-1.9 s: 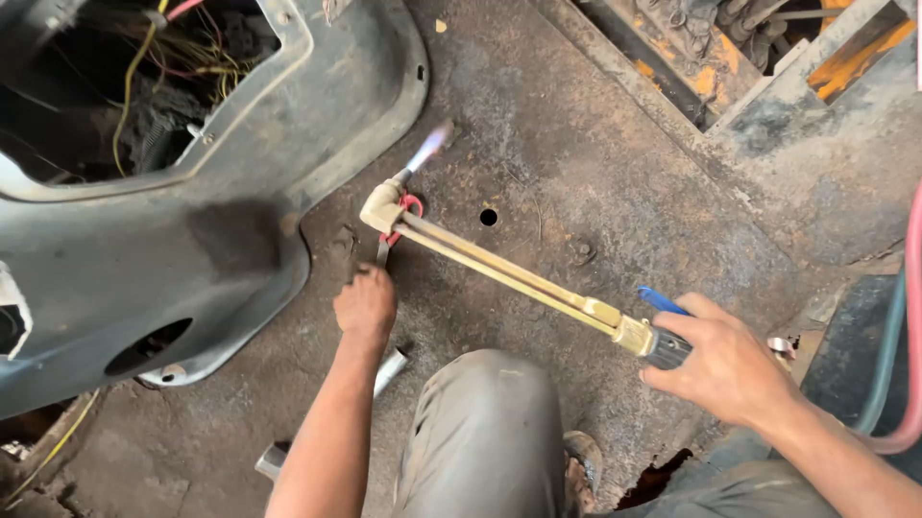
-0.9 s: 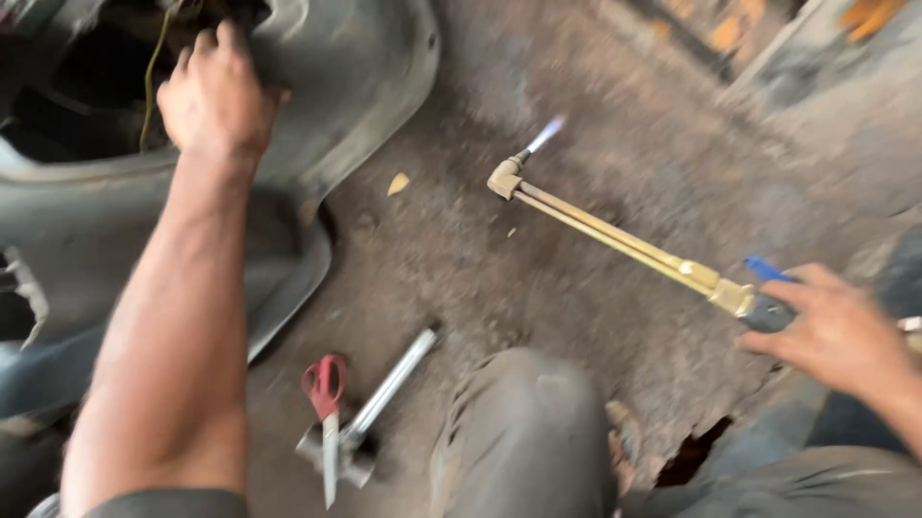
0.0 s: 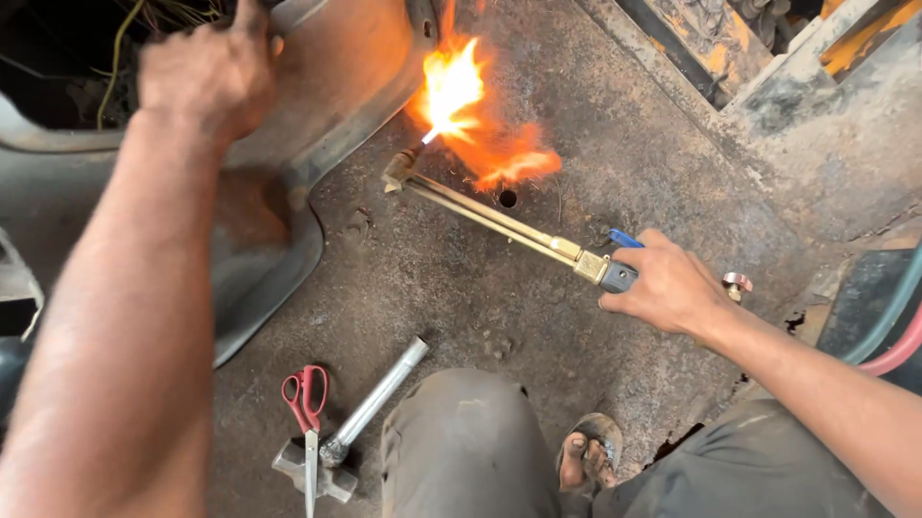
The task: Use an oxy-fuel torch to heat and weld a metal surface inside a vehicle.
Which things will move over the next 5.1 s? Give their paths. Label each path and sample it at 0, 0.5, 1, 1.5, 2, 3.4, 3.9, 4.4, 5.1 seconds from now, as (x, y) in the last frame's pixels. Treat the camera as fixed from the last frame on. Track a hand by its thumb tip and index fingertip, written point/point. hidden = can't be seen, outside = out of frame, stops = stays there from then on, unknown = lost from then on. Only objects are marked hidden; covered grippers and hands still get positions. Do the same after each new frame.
brass oxy-fuel torch with hoses: (536, 240) (545, 240) (564, 242) (539, 226) (538, 219) (543, 196) (542, 194) (536, 185) (539, 176)
left hand: (272, 38)/outside (261, 36)/(230, 28) (261, 49)/(225, 21) (214, 179)/(154, 133) (333, 300)/(291, 271) (579, 388)/(554, 347) (572, 388)/(547, 348) (594, 437)/(612, 337) (596, 341)/(580, 291)
right hand: (603, 305)/(616, 270) (614, 302)/(628, 269) (641, 304)/(651, 275) (614, 285)/(618, 250) (608, 278)/(614, 247) (605, 255)/(613, 219) (603, 253)/(612, 217) (601, 243)/(606, 211) (612, 226)/(612, 194)

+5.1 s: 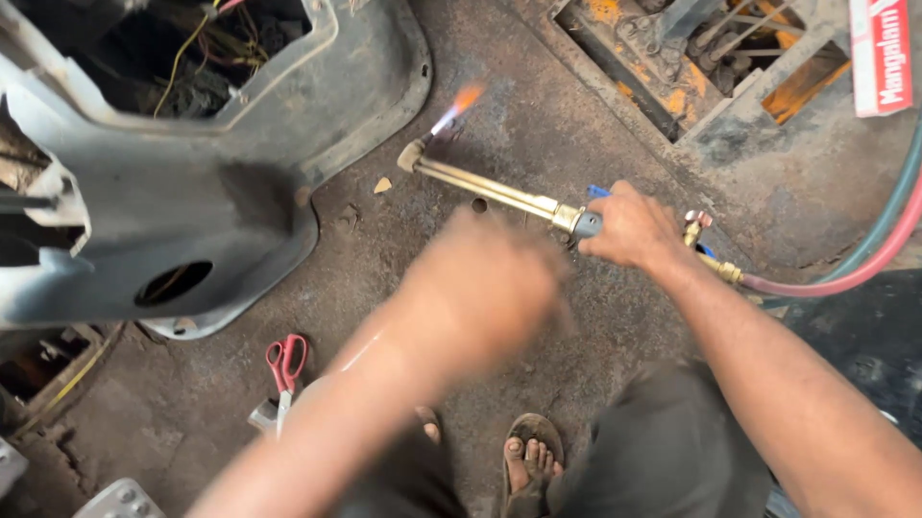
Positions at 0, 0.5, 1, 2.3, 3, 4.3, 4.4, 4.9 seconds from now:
left hand: (556, 329)/(546, 285) outside/(441, 23) (379, 37)/(468, 55) (390, 31)/(467, 48) (461, 62)/(448, 47) (451, 66)/(439, 48) (453, 67)/(440, 43) (454, 60)/(443, 57)
right hand: (586, 252)/(589, 224) (575, 240)/(580, 208) (578, 237)/(583, 206) stops

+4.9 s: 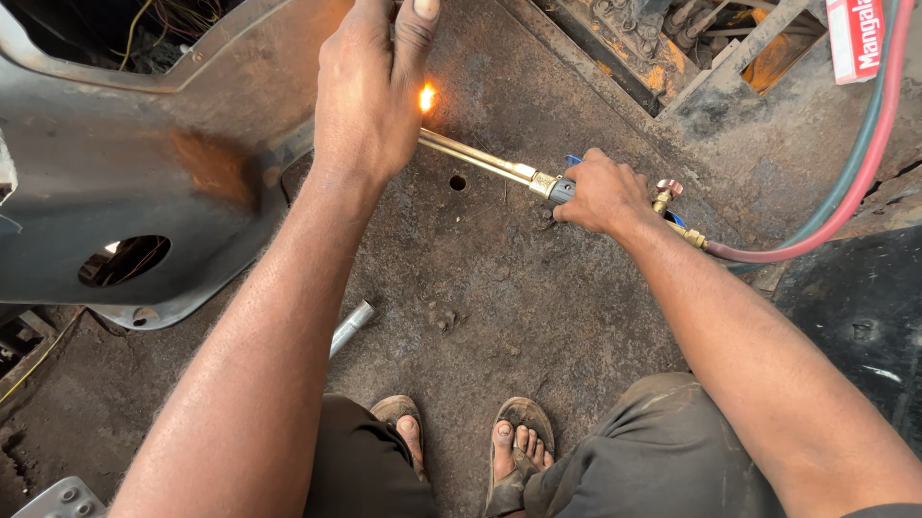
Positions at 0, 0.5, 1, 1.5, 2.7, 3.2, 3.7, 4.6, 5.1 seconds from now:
left hand: outside/(420, 10) (431, 4)/(419, 11) (426, 8)/(417, 16) (427, 7)/(416, 25) (423, 9)/(414, 32) (417, 7)/(408, 31) stops

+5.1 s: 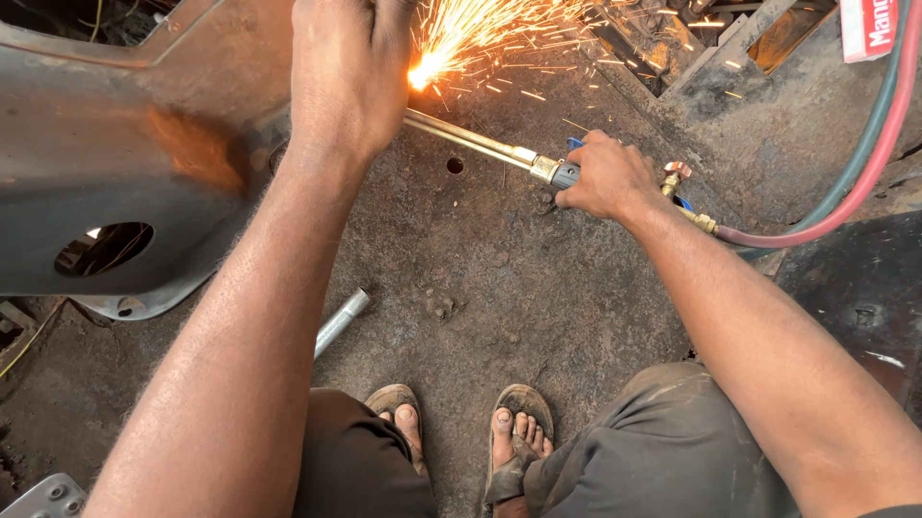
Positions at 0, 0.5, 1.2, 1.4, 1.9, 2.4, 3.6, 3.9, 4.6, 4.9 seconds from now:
left hand: outside/(396, 6) outside/(392, 9) outside/(393, 3) outside outside outside/(396, 3) outside/(394, 0) outside/(397, 5) outside/(401, 23) outside/(404, 13)

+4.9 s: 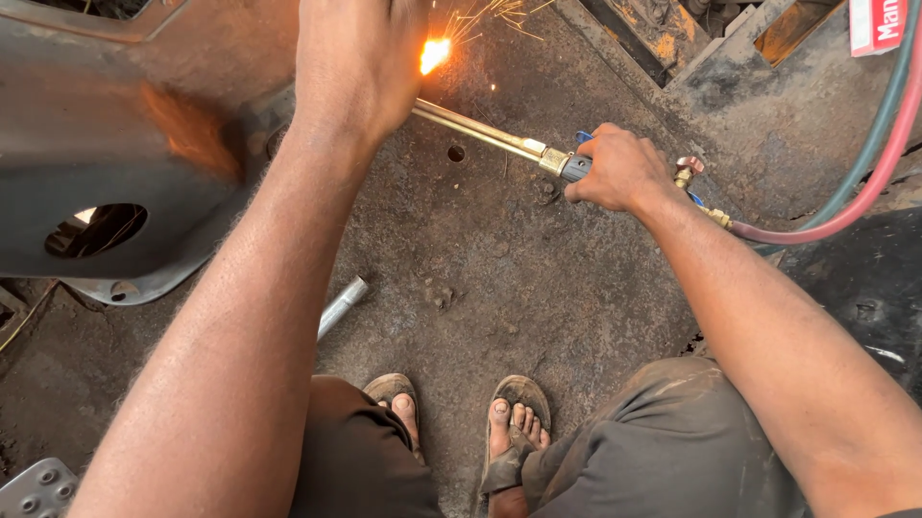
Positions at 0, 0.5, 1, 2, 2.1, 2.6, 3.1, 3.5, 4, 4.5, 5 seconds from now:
brass oxy-fuel torch with hoses: (517, 145) (520, 143) (521, 138) (472, 287) (467, 288) (467, 281) (395, 285) (402, 276) (403, 279) (363, 270) (403, 286)
left hand: outside outside (345, 4)/(347, 18) (259, 408)/(256, 381) (377, 374)/(356, 366) (507, 462)/(504, 428) outside/(459, 508) outside/(433, 485) outside/(436, 479) (463, 481)/(471, 399) outside/(337, 256)
right hand: (572, 198)/(578, 166) (575, 196)/(581, 168) (575, 194)/(584, 157) (557, 342)/(563, 303) (548, 350)/(554, 309) (544, 347)/(550, 309) (467, 333)/(471, 295) (465, 328)/(479, 298) (450, 328)/(480, 300) (468, 298)/(483, 282) (450, 336)/(466, 298)

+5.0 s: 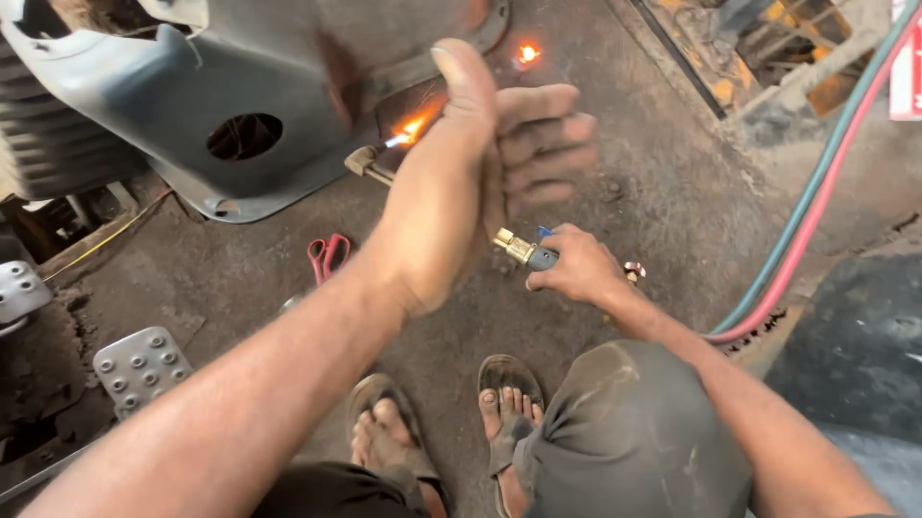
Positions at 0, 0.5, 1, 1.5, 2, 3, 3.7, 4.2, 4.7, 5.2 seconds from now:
brass oxy-fuel torch with hoses: (494, 236) (476, 230) (485, 226) (478, 223) (483, 218) (489, 217) (492, 224) (483, 217) stops
left hand: (459, 50)/(579, 99) (353, 24)/(517, 79) (358, 50)/(519, 122) outside (333, 27)/(508, 95) (374, 39)/(520, 111) (401, 100)/(529, 132) outside/(452, 26) (252, 5)/(457, 34) (336, 44)/(509, 89)

